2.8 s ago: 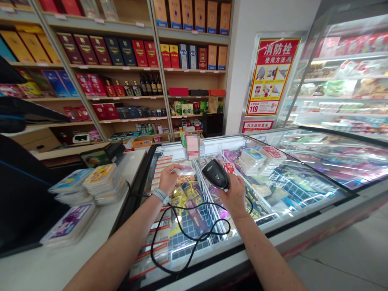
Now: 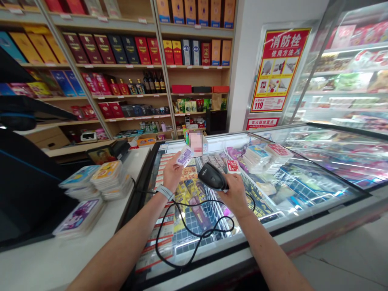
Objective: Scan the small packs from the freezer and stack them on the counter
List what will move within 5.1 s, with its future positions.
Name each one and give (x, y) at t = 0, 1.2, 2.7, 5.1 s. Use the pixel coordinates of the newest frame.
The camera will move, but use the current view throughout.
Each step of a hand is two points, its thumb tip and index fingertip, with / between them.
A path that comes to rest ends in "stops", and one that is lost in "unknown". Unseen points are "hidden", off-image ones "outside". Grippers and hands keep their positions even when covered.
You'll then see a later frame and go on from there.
small purple-label pack: (185, 157) (185, 157) (184, 157) (82, 211)
left hand: (184, 167)/(180, 153) (184, 167)/(180, 153) (184, 167)/(180, 153) (80, 230)/(86, 208)

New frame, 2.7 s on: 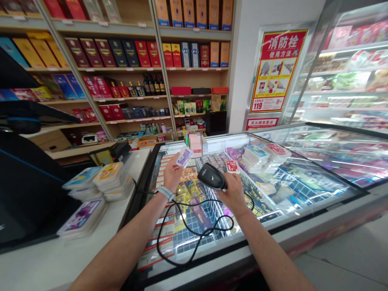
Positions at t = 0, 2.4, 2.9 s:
small purple-label pack: (184, 158) (85, 211) (81, 214)
left hand: (184, 167)/(180, 154) (84, 230)/(89, 208) (148, 207)/(155, 197)

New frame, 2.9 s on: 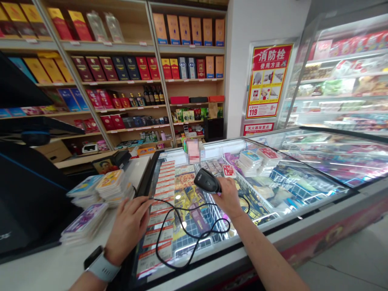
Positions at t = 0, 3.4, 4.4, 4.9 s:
small red-label pack: (229, 171) (198, 173) (182, 174) (181, 173)
left hand: (147, 212)/(154, 202) (204, 181)/(202, 172) (184, 184)/(180, 168) (185, 182)/(178, 169)

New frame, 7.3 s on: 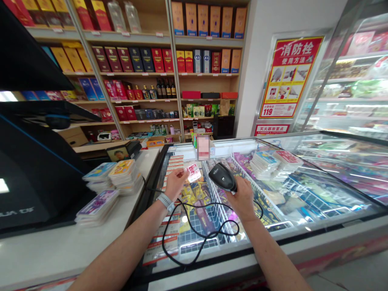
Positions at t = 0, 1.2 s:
left hand: (189, 172)/(188, 173) (190, 182)/(192, 182)

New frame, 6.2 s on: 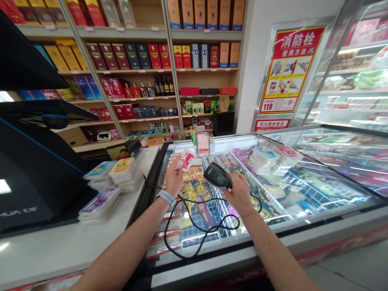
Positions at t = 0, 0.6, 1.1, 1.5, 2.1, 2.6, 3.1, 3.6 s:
small red-label pack: (186, 161) (183, 159) (142, 168) (124, 180) (94, 201) stops
left hand: (185, 168)/(180, 156) (181, 166)/(177, 154) (142, 176)/(136, 163) unknown

